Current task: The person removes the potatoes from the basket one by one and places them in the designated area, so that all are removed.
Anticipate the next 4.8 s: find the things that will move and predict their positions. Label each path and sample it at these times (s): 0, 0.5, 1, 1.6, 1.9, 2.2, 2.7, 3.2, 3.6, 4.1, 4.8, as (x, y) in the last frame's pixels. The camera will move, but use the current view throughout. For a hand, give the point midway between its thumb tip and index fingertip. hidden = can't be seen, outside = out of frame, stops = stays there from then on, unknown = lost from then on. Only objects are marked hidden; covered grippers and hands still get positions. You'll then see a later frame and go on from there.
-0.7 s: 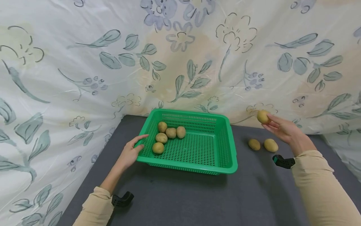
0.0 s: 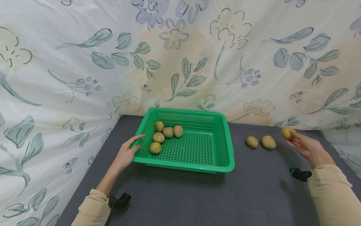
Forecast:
yellow-brown potato: (276, 131) (286, 141) (284, 143) stops

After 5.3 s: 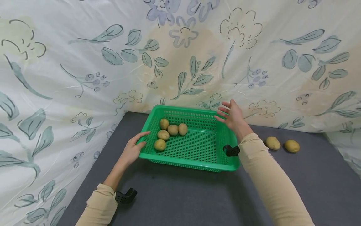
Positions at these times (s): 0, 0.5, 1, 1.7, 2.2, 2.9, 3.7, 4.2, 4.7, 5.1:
pale tan potato: (183, 129) (183, 129) (183, 129) (183, 129) (182, 129) (182, 130) (185, 125) (189, 114) (197, 110) (208, 106)
right hand: (229, 101) (215, 109) (202, 117) (194, 122) (186, 123) (186, 125) (188, 122) (193, 110) (202, 104) (213, 101)

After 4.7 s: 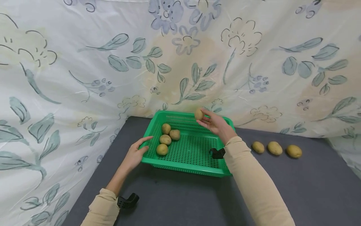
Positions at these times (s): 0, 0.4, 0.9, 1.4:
pale tan potato: (199, 115) (210, 111) (230, 109) (246, 115)
right hand: (203, 109) (215, 105) (234, 105) (252, 110)

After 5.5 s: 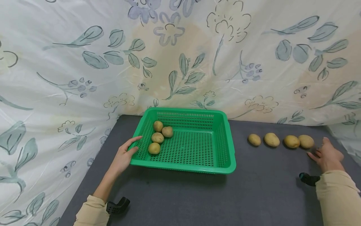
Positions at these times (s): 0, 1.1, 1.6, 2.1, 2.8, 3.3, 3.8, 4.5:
right hand: (330, 141) (350, 143) (344, 139) (333, 126) (296, 105) (275, 97) (251, 92) (218, 92)

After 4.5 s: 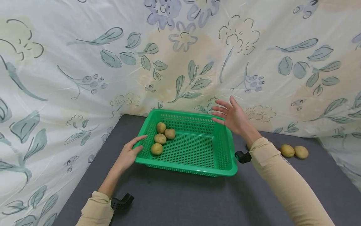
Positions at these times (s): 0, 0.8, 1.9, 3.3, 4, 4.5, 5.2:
right hand: (224, 98) (193, 109) (171, 129) (156, 141) (154, 148) (151, 149) (159, 142)

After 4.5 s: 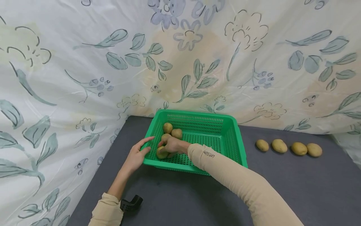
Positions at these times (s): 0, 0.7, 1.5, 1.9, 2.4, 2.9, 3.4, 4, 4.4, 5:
round yellow potato: (162, 153) (169, 146) (180, 128) (189, 124) (201, 119) (211, 117) (221, 118) (235, 124) (243, 127) (251, 134)
right hand: (158, 150) (166, 143) (179, 124) (189, 119) (202, 114) (213, 113) (223, 114) (238, 119) (246, 122) (254, 130)

